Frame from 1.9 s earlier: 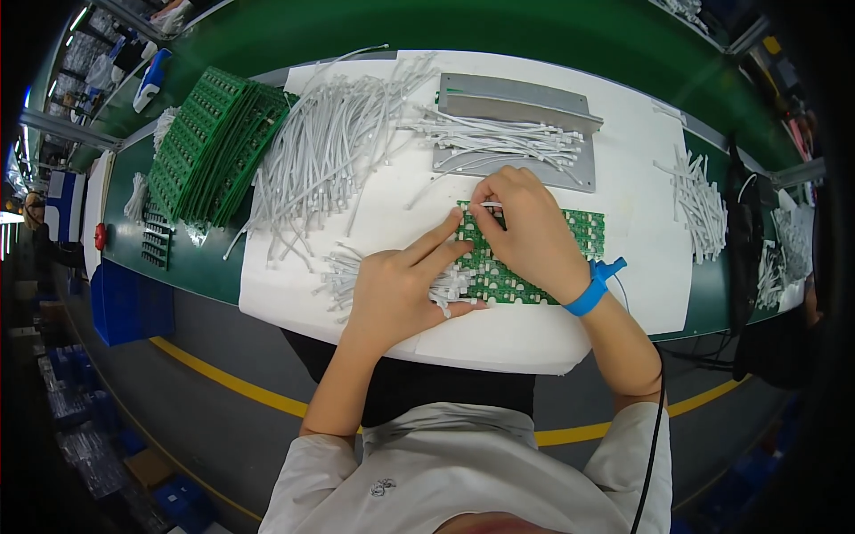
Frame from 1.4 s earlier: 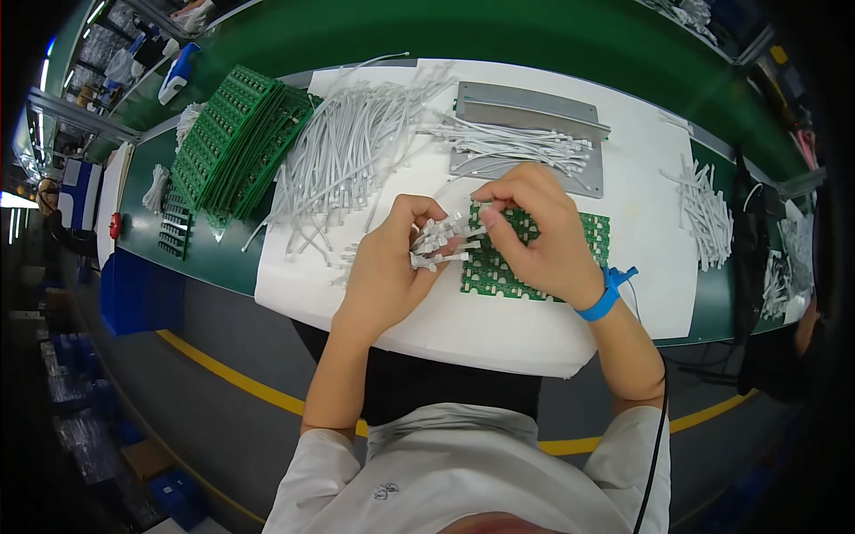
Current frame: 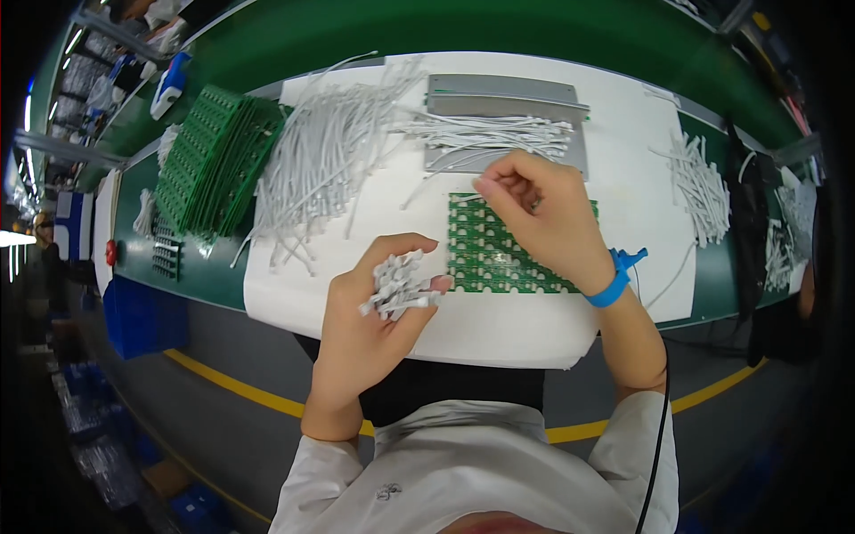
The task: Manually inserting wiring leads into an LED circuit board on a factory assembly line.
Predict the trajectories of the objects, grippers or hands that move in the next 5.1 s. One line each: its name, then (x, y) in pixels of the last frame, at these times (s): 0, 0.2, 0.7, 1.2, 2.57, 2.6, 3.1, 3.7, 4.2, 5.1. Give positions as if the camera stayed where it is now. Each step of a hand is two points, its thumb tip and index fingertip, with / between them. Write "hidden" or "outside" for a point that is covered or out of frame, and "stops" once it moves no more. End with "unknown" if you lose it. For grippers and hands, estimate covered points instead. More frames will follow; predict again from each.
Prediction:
bundle of white wire leads: (398, 286) (400, 329) (345, 320) (241, 332) (389, 279) (389, 279) (391, 281) (392, 277) (389, 277) (384, 269)
left hand: (438, 290)/(431, 253) (436, 341)/(433, 302) (308, 235)/(324, 237) (183, 280)/(203, 285) (481, 293)/(457, 221) (481, 293)/(457, 221) (480, 290)/(452, 216) (479, 291)/(453, 211) (477, 293)/(451, 213) (456, 272)/(428, 190)
right hand: (480, 192)/(486, 191) (489, 204)/(495, 198) (698, 266)/(710, 279) (716, 240)/(714, 240) (480, 219)/(484, 208) (480, 218)/(484, 207) (477, 216)/(478, 205) (472, 215)/(476, 210) (470, 214)/(473, 208) (450, 271)/(457, 260)

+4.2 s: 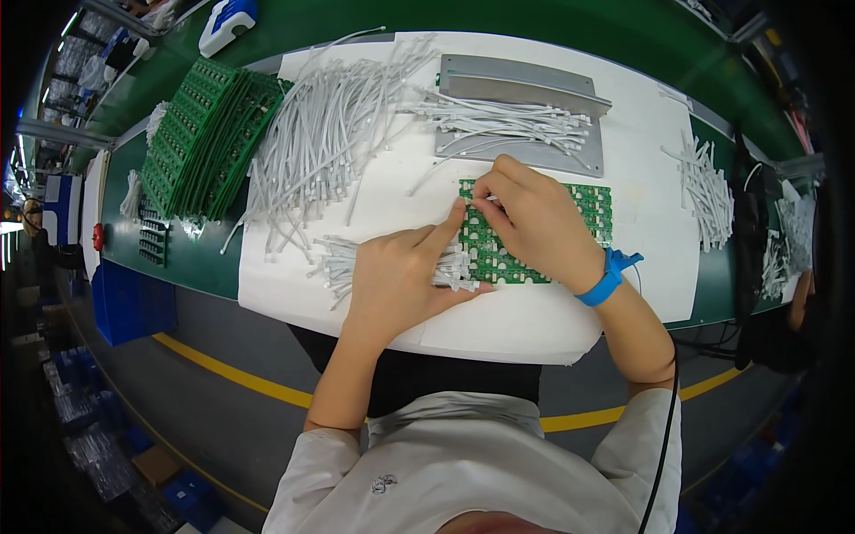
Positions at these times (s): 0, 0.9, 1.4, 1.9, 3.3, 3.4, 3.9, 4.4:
white wire lead: hidden (449, 257) (454, 234) (536, 182) (518, 203) (518, 204) (518, 204) (543, 190)
left hand: (485, 286)/(463, 202) (465, 264)/(440, 177) (463, 247)/(442, 186) (472, 278)/(456, 210) (485, 280)/(464, 205) (484, 279)/(464, 205) (486, 281)/(464, 202) (466, 254)/(414, 163)
right hand: (482, 203)/(486, 198) (462, 264)/(470, 253) (477, 217)/(483, 209) (517, 166)/(511, 167) (488, 209)/(493, 205) (487, 209)/(491, 206) (485, 210)/(489, 203) (457, 259)/(469, 247)

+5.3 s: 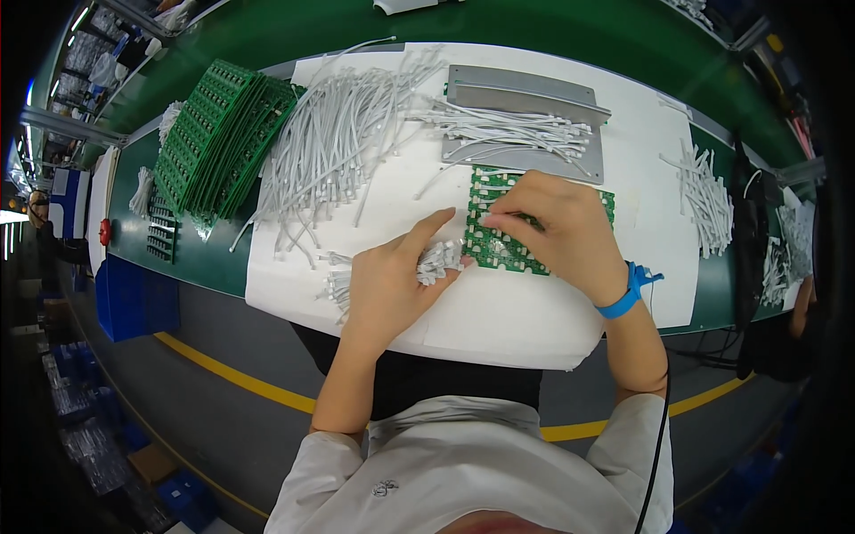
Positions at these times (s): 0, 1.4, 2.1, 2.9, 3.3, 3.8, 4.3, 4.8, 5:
white wire lead: hidden hidden hidden hidden hidden (456, 244) (488, 229) (529, 227) (512, 236)
left hand: (451, 269)/(445, 222) (457, 271)/(461, 218) (467, 271)/(466, 213) (468, 271)/(470, 213) (467, 271)/(469, 213) (454, 263)/(448, 187) (456, 276)/(461, 237) (451, 270)/(456, 217) (450, 266)/(455, 225)
right hand: (499, 221)/(500, 205) (500, 229)/(500, 224) (495, 223)/(496, 215) (488, 220)/(493, 216) (487, 220)/(490, 215) (474, 253)/(476, 235) (528, 195)/(528, 189) (498, 223)/(499, 216) (486, 237)/(477, 226)

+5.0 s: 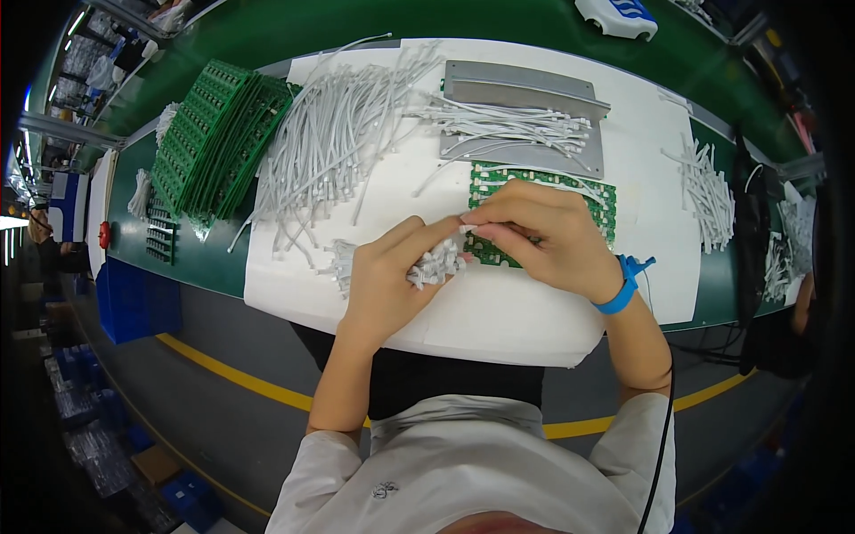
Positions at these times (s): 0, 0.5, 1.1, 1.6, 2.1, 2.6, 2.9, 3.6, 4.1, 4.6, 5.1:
white wire lead: (513, 232) (522, 232) (508, 236) (523, 221) (523, 237) (523, 234) (523, 228) (528, 225) stops
left hand: (451, 263)/(456, 222) (456, 264)/(465, 231) (424, 255)/(450, 230) (456, 269)/(466, 224) (447, 255)/(464, 233) (442, 263)/(459, 231) (433, 272)/(467, 230) (459, 269)/(471, 230) (441, 274)/(470, 229) (439, 272)/(473, 231) (436, 264)/(465, 213)
right hand: (487, 233)/(477, 222) (489, 228)/(482, 252) (483, 238)/(485, 231) (496, 224)/(505, 222) (491, 249)/(490, 247) (494, 237)/(497, 230) (498, 230)/(500, 223) (496, 228)/(503, 223) (496, 231)/(503, 227) (495, 231)/(501, 230) (491, 247)/(493, 231)

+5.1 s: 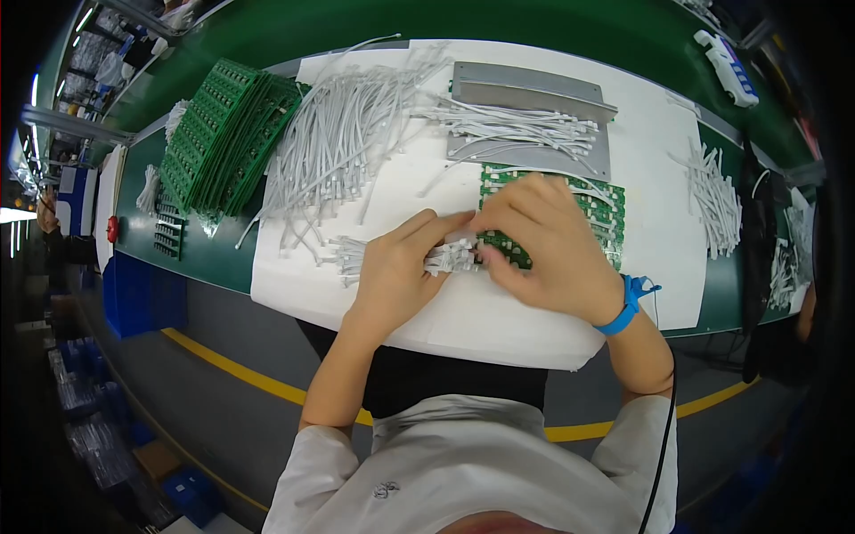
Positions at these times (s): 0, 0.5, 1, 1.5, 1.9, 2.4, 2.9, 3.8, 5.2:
bundle of white wire leads: (406, 258) (409, 255) (403, 265) (394, 266) (397, 262) (402, 278) (401, 269) (414, 267) (418, 270)
white wire lead: hidden (463, 248) (531, 222) (521, 236) (505, 248) (526, 248) (538, 247) (541, 257) (534, 260)
left hand: (441, 265)/(470, 214) (461, 255)/(454, 216) (456, 268)/(452, 248) (440, 260)/(435, 211) (437, 267)/(459, 234) (445, 278)/(468, 252) (465, 273)/(467, 243) (469, 280)/(480, 249) (452, 284)/(483, 251)
right hand: (495, 248)/(496, 232) (481, 256)/(489, 251) (593, 148)/(583, 170) (491, 236)/(494, 215) (477, 253)/(479, 237) (487, 258)/(487, 262) (506, 252)/(510, 250) (510, 255)/(514, 254) (502, 246)/(509, 249)

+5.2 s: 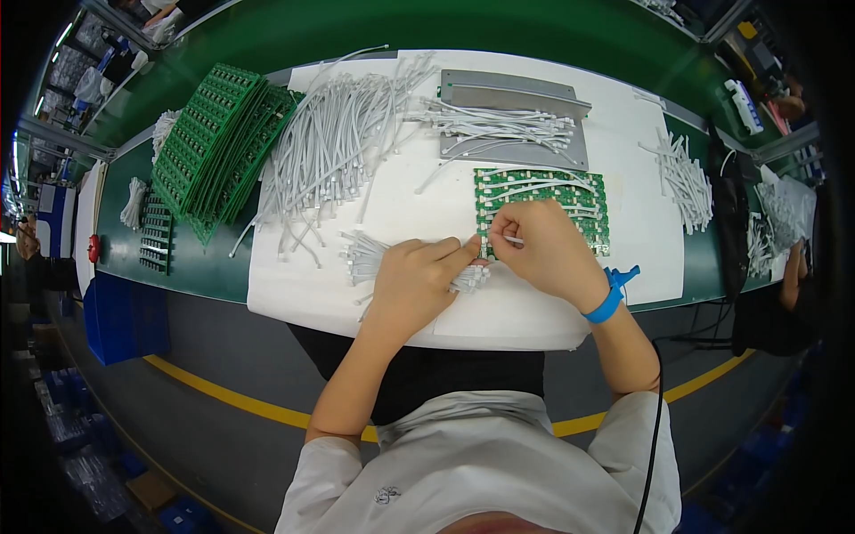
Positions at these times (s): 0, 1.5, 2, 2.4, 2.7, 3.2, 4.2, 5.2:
bundle of white wire leads: (417, 267) (438, 302) (396, 304) (413, 312) (405, 283) (408, 283) (396, 279) (447, 288)
white wire lead: (532, 242) (558, 242) stops
white wire lead: hidden (493, 287) (559, 243) (539, 263) (535, 257) (530, 253) (515, 267) hidden
left hand: (450, 278)/(479, 243) (473, 302)/(483, 251) (445, 301)/(443, 298) (464, 302)/(469, 278) (459, 283)/(473, 235) (456, 290)/(477, 239) (446, 276)/(453, 224) (464, 243)/(475, 280)
right hand: (496, 237)/(502, 239) (509, 282)/(505, 274) (553, 236)/(538, 219) (507, 254)/(511, 248) (502, 256)/(503, 249) (501, 252)/(506, 246) (485, 262)/(488, 250) (550, 283)/(561, 268)

